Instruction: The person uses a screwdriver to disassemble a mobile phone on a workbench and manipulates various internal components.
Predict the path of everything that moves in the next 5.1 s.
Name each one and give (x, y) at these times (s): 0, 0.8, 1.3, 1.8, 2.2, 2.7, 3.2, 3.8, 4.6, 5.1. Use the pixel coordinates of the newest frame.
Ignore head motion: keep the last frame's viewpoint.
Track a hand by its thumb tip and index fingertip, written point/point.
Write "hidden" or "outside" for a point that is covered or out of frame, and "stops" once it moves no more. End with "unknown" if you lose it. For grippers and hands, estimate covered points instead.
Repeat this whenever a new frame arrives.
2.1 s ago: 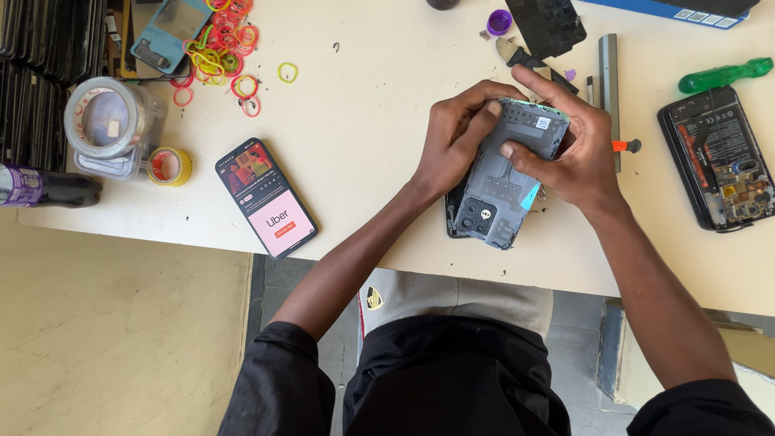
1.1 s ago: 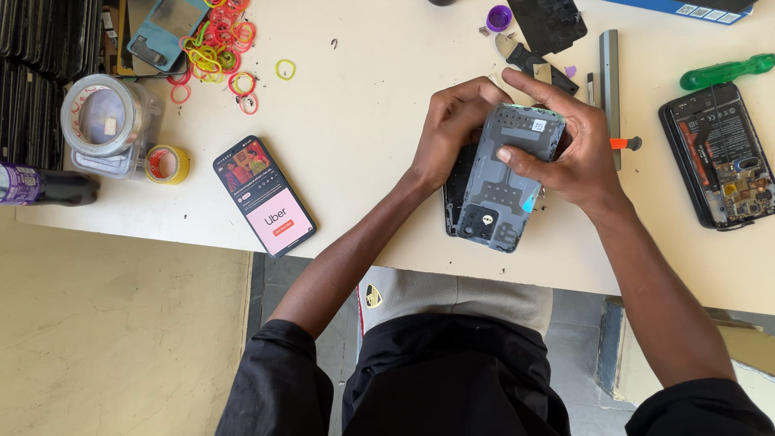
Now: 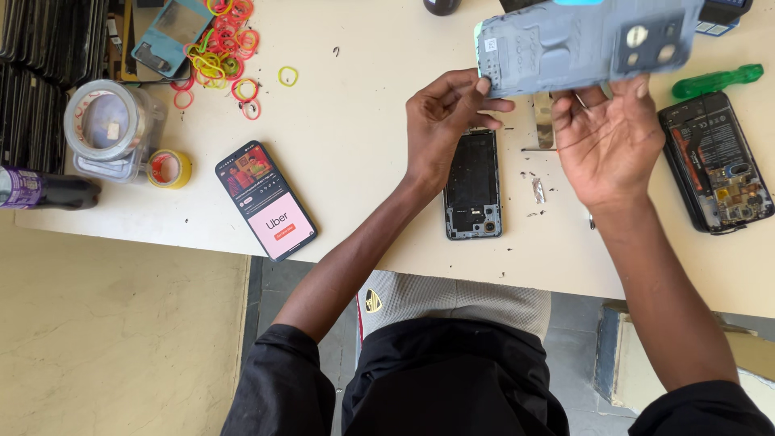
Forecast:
gray phone back cover: (586, 44) (583, 104) (584, 98) (584, 103) (585, 105) (586, 109) (585, 103) (575, 107) (589, 110) (583, 111)
left hand: (484, 84)/(492, 79) (490, 90)/(495, 104) (490, 102)/(496, 100) (492, 92)/(495, 106) (492, 98)/(499, 101) (489, 96)/(494, 110) (492, 102)/(500, 102) (487, 87)/(490, 104) (491, 95)/(501, 96) (485, 81)/(487, 116)
right hand: (635, 88)/(606, 68) (528, 117)/(539, 89) (534, 108)/(540, 81) (527, 112)/(532, 84) (526, 115)/(533, 89) (524, 120)/(530, 89) (528, 112)/(537, 84) (519, 117)/(537, 83) (531, 122)/(544, 86) (525, 128)/(534, 90)

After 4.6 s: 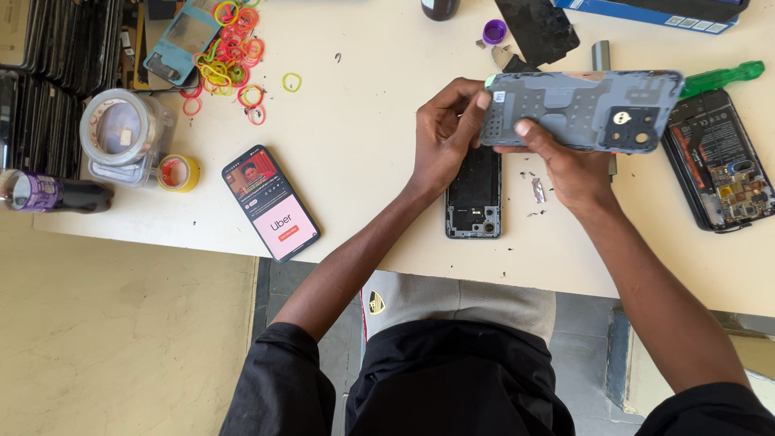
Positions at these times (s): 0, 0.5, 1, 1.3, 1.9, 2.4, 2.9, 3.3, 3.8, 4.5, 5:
gray phone back cover: (580, 111) (574, 112) (587, 78) (585, 88) (581, 95) (576, 98) (587, 93) (598, 92) (596, 95) (572, 105) (575, 104)
left hand: (483, 99)/(494, 99) (477, 86)/(482, 119) (497, 106)/(506, 93) (497, 107)/(502, 108) (488, 98)/(499, 111) (481, 109)/(486, 122) (487, 98)/(489, 100) (499, 113)/(509, 103) (501, 112)/(507, 105) (495, 111)/(503, 110) (501, 115)/(502, 115)
right hand: (524, 125)/(536, 89) (518, 130)/(526, 94) (541, 117)/(543, 110) (518, 125)/(537, 95) (519, 126)/(542, 98) (511, 135)/(537, 103) (525, 128)/(554, 95) (533, 127)/(579, 83) (527, 127)/(560, 92) (513, 136)/(530, 109) (513, 138)/(525, 115)

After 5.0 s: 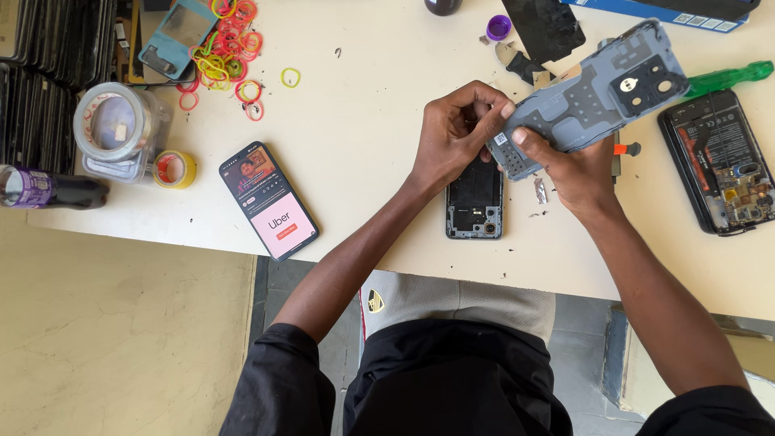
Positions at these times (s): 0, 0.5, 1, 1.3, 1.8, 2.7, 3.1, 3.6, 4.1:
gray phone back cover: (585, 101) (600, 93) (597, 96) (601, 92) (605, 90) (607, 91) (594, 102) (599, 95) (598, 89)
right hand: (520, 135)/(533, 111) (523, 127)/(540, 106) (522, 133)/(534, 115) (525, 128)/(545, 102) (537, 123)/(560, 89) (538, 128)/(566, 89) (523, 142)/(541, 112) (527, 133)/(553, 96) (527, 128)/(553, 93)

